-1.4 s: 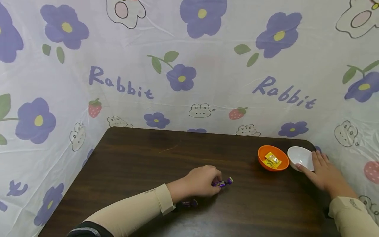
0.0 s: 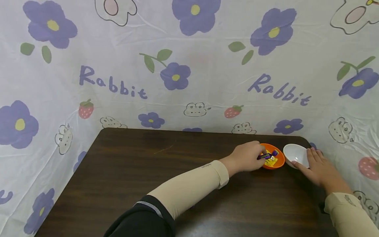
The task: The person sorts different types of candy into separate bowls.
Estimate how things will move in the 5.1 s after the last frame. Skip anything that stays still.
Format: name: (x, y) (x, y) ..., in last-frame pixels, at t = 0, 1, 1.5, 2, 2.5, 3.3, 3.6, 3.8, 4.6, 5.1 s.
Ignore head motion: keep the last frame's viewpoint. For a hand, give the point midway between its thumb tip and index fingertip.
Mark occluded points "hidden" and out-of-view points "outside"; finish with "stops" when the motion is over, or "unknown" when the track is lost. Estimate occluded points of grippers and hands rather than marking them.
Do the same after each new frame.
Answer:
purple wrapped candy: (267, 156) (281, 155) (280, 152) (286, 151) (293, 160) stops
left hand: (261, 155) (274, 152) (274, 149) (283, 148) (272, 148) (227, 166) (209, 175) (199, 181) (184, 197) (183, 200)

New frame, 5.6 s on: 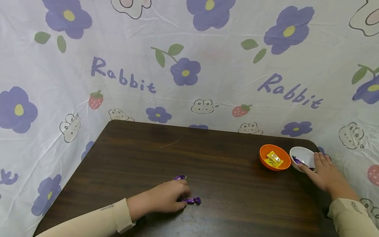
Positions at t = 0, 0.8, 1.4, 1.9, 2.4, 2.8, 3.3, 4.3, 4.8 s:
purple wrapped candy: (188, 201) (209, 190) (237, 181) (259, 174) (272, 168) (282, 162) (294, 159) (305, 163) (305, 163)
left hand: (191, 194) (209, 184) (234, 177) (253, 170) (265, 166) (278, 160) (287, 157) (258, 146) (226, 146)

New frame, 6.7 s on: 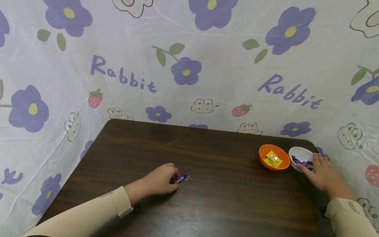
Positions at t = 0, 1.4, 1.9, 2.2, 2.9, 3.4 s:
purple wrapped candy: (178, 180) (241, 176) (265, 168) (272, 163) (280, 163) (294, 156)
left hand: (183, 176) (239, 172) (260, 166) (267, 161) (275, 161) (291, 150)

